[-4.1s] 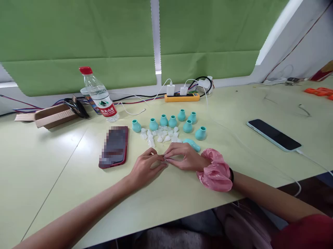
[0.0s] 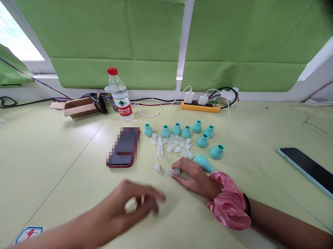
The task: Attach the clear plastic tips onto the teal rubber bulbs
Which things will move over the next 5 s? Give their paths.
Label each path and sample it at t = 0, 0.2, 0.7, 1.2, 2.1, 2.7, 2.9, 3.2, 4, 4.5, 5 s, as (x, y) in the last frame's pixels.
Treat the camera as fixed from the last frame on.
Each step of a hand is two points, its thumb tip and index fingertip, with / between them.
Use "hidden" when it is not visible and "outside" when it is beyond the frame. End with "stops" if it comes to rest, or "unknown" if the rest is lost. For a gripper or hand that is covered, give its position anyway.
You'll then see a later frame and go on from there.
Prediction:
teal rubber bulb: (203, 163) (203, 163) (203, 163) (203, 163) (203, 163) (203, 163) (203, 163) (200, 161) (192, 168) (193, 173) (192, 172)
clear plastic tube: (174, 171) (175, 169) (174, 165) (175, 166) (173, 166) (173, 165) (174, 167) (173, 167) (173, 163) (175, 168) (176, 169)
left hand: (156, 190)/(164, 188) (170, 170)/(174, 164) (168, 167)/(173, 165) (169, 171)/(175, 166) (168, 169)/(172, 162) (168, 169)/(173, 163) (168, 170)/(174, 166) (168, 170)/(174, 164) (167, 168)/(174, 159) (168, 173)/(178, 164) (169, 174)/(180, 164)
right hand: (174, 175)/(172, 171) (174, 173)/(172, 167) (173, 169)/(173, 164) (173, 170)/(172, 164) (173, 170)/(172, 170) (176, 170)/(174, 163) (181, 167)/(179, 162) (193, 161)/(194, 154) (185, 170)/(189, 162) (180, 176)/(183, 166) (178, 177)/(177, 165)

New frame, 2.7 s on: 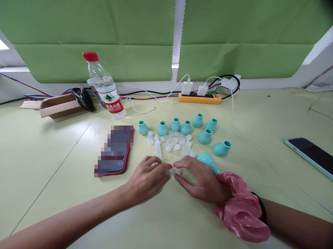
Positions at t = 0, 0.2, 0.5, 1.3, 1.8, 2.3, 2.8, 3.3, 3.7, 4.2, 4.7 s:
teal rubber bulb: (208, 163) (208, 163) (204, 162) (197, 173) (198, 179) (197, 178) (199, 178) (200, 172) (202, 175) (202, 176) (233, 126)
clear plastic tube: (174, 172) (174, 173) (174, 173) (174, 171) (177, 177) (178, 180) (177, 177) (180, 170) (180, 173) (180, 171) (246, 118)
translucent white cone tip: hidden hidden hidden hidden hidden hidden hidden (164, 170) (170, 173) (169, 170) (255, 112)
left hand: (168, 177)/(174, 169) (168, 178)/(175, 172) (168, 178)/(175, 170) (166, 177)/(176, 167) (169, 183)/(181, 173) (170, 186)/(184, 175) (170, 185)/(179, 167) (165, 175)/(165, 172) (173, 174)/(169, 174) (173, 177)/(172, 173) (164, 171)/(169, 151)
right hand: (178, 177)/(174, 171) (184, 174)/(181, 170) (197, 164)/(198, 155) (190, 179)/(194, 168) (184, 187)/(186, 173) (181, 191)/(179, 173) (182, 190)/(182, 172) (184, 184)/(185, 170) (184, 188)/(186, 172) (186, 186)/(185, 173) (239, 123)/(247, 111)

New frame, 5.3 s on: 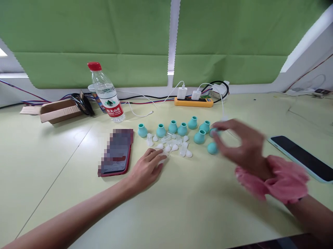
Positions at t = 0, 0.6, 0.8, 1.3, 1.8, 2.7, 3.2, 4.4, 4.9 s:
clear plastic tube: (183, 149) (184, 157) (185, 158) (183, 161) (181, 163) (182, 166) (181, 166) (179, 168) (178, 163)
translucent white cone tip: (231, 117) (224, 120) stops
left hand: (162, 163)/(168, 158) (168, 157)/(172, 154) (171, 157)/(173, 155) (171, 158)/(172, 158) (176, 165)/(182, 164) (177, 170)/(184, 164) (177, 172)/(182, 168) (181, 175)/(183, 168) (180, 168)/(180, 161)
right hand: (211, 137)/(209, 128) (185, 161)/(182, 157) (184, 161)/(183, 158) (182, 164)/(181, 160) (179, 166)/(179, 163) (180, 169)/(179, 165) (179, 169)/(179, 166) (182, 169)/(175, 166) (211, 148)/(218, 139)

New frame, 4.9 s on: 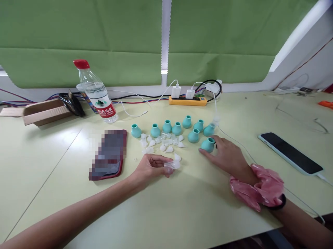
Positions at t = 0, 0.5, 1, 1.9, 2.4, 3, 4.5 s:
teal rubber bulb: (208, 145) (190, 166) (192, 175) (199, 176) (217, 155) (213, 166) (217, 144)
clear plastic tube: (172, 165) (173, 165) (175, 175) (182, 177) (200, 153) (196, 162) (212, 136)
translucent white cone tip: (177, 158) (177, 158) (177, 158) (177, 158) (180, 159) (183, 161) (210, 129)
left hand: (174, 170)/(174, 162) (175, 170)/(177, 165) (179, 181)/(182, 173) (185, 183)/(190, 175) (180, 157)/(186, 158) (192, 166)/(190, 161) (172, 144)/(173, 139)
right hand: (204, 147)/(211, 139) (189, 169)/(182, 162) (183, 181)/(181, 175) (186, 191)/(188, 179) (203, 160)/(201, 158) (202, 169)/(199, 167) (210, 141)/(211, 138)

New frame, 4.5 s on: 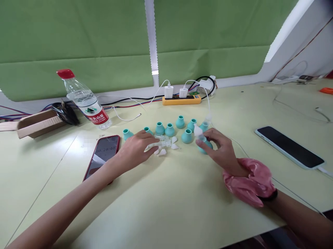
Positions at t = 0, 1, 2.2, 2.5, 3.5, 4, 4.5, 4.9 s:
teal rubber bulb: (205, 146) (198, 148) (193, 144) stops
left hand: (159, 149)/(161, 143) (160, 152)/(157, 154) (154, 175)/(154, 167) (155, 172)/(156, 168) (158, 167)/(159, 169) (156, 167)/(159, 170) (156, 167)/(158, 167) (158, 173)/(154, 170)
right hand: (198, 143)/(199, 140) (195, 138)/(197, 132) (164, 149)/(156, 148) (159, 178)/(154, 165) (160, 173)/(157, 168) (160, 174)/(157, 168) (159, 177)/(157, 172) (158, 178)/(156, 174)

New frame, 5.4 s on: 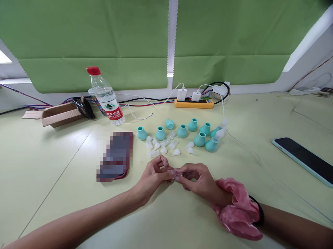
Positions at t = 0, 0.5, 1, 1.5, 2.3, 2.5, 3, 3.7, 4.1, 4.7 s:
teal rubber bulb: (142, 133) (142, 133) (159, 149) (176, 176) (170, 176) (170, 177) (170, 177) (157, 183) (149, 177) (148, 177)
clear plastic tube: (175, 174) (178, 168) (192, 156) (187, 166) (185, 170) (184, 171) (183, 174) (169, 175) (161, 170) (160, 171)
translucent white cone tip: (176, 152) (176, 152) (176, 152) (176, 152) (176, 152) (176, 152) (176, 152) (176, 152) (179, 155) (168, 167)
left hand: (177, 171)/(166, 168) (145, 134)/(144, 120) (162, 153)/(164, 146) (182, 179)/(181, 178) (181, 182)/(174, 184) (182, 183)/(174, 185) (181, 182)/(172, 185) (169, 183)/(171, 172) (162, 177)/(160, 173) (162, 177)/(161, 173)
right hand: (175, 178)/(174, 177) (177, 175)/(183, 167) (188, 161)/(188, 152) (186, 167)/(194, 165) (184, 168)/(184, 170) (185, 170)/(184, 173) (181, 174)/(180, 176) (177, 167)/(170, 156) (177, 157)/(176, 158) (167, 172)/(161, 167)

